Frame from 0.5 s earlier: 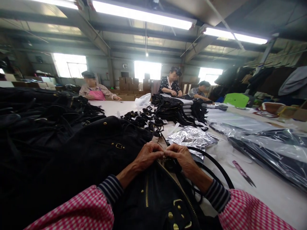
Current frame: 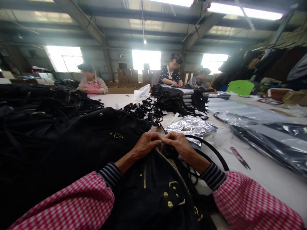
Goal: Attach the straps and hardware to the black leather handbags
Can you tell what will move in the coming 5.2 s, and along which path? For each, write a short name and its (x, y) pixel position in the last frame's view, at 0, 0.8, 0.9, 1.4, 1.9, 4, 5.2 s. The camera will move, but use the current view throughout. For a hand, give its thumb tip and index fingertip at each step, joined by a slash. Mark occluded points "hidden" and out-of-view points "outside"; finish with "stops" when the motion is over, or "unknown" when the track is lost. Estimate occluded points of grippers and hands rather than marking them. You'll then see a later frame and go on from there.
black leather handbag with gold hardware: (151, 182) (148, 202) (147, 203) (141, 189) (145, 176) (154, 165) (160, 218)
rolled black shoulder strap: (168, 151) (186, 156) (186, 154) hidden hidden hidden hidden
left hand: (162, 142)/(163, 143) (147, 142)/(151, 146) (148, 137)/(150, 142) (156, 131)/(157, 138) (168, 143)/(162, 147) unknown
right hand: (163, 140)/(165, 141) (188, 159)/(188, 157) (188, 155)/(188, 154) (152, 159)/(156, 160) (170, 127)/(171, 127) (183, 150)/(184, 152) (216, 201)/(216, 209)

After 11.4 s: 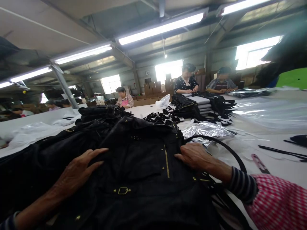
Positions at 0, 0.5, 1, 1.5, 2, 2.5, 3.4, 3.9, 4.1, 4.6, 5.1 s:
black leather handbag with gold hardware: (144, 179) (146, 181) (150, 182) (153, 177) (159, 169) (155, 172) (148, 171) (156, 168) (157, 169) (153, 157) (152, 157)
left hand: (102, 163)/(107, 153) (143, 149)/(141, 148) (161, 156)/(160, 149) (171, 141)/(169, 140) (179, 135)/(176, 134) (167, 135)/(166, 134) (147, 136)/(150, 138) (175, 132)/(174, 130) (170, 128)/(168, 127) (164, 114)/(165, 119) (162, 113)/(164, 121)
right hand: (177, 153)/(186, 156) (166, 159)/(172, 155) (165, 146)/(165, 145) (186, 158)/(194, 163) (185, 147)/(186, 150) (195, 143)/(196, 145) (151, 190)/(151, 178) unknown

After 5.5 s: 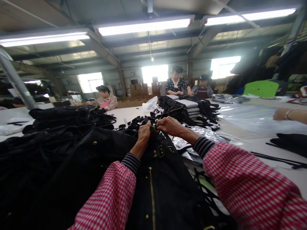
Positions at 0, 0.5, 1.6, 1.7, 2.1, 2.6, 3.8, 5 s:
black leather handbag with gold hardware: (141, 185) (144, 203) (133, 212) (131, 218) (130, 222) (137, 199) (139, 186) (129, 183)
right hand: (160, 129)/(159, 131) (205, 201)/(201, 204) (165, 170)/(162, 169) (165, 170)/(165, 172) (162, 169)/(163, 169) (151, 167)/(153, 165) (158, 169)/(153, 161) (173, 119)/(172, 118)

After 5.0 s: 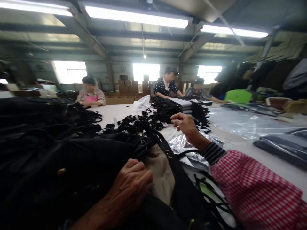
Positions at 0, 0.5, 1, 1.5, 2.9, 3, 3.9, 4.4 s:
black leather handbag with gold hardware: (125, 201) (140, 203) (138, 213) (137, 222) outside outside outside outside
left hand: (153, 179)/(147, 187) (153, 179)/(146, 182) (153, 179)/(145, 182) (154, 179)/(146, 182) (153, 177)/(148, 179) (153, 179)/(147, 182) (153, 184)/(144, 184) (152, 182)/(145, 184)
right hand: (175, 122)/(174, 120) (253, 174)/(251, 176) (235, 171)/(237, 174) (246, 176)/(246, 180) unknown

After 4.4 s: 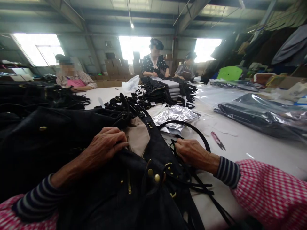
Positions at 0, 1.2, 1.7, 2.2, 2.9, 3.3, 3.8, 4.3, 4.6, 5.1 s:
black leather handbag with gold hardware: (118, 179) (108, 184) (108, 182) (109, 181) (110, 186) (109, 184) (108, 181) (107, 181) (107, 178) (106, 183)
small light green tag: (175, 146) (134, 132) (137, 133) (137, 135) (138, 136) (136, 136) (134, 140) (132, 137) hidden hidden
left hand: (128, 143)/(124, 146) (112, 155)/(126, 149) (114, 155)/(128, 149) (116, 154)/(130, 148) (120, 155)/(127, 151) (114, 151)/(127, 152) (119, 149)/(128, 151) (122, 144)/(126, 148) (122, 139)/(126, 147) (122, 157)/(128, 154)
right hand: (181, 150)/(180, 151) (138, 132)/(139, 137) (142, 133)/(142, 137) (142, 134)/(141, 138) (141, 135)/(142, 140) (142, 135)/(142, 139) (141, 136)/(142, 140) (135, 136)/(138, 140) (132, 142)/(137, 145) (132, 144)/(131, 148)

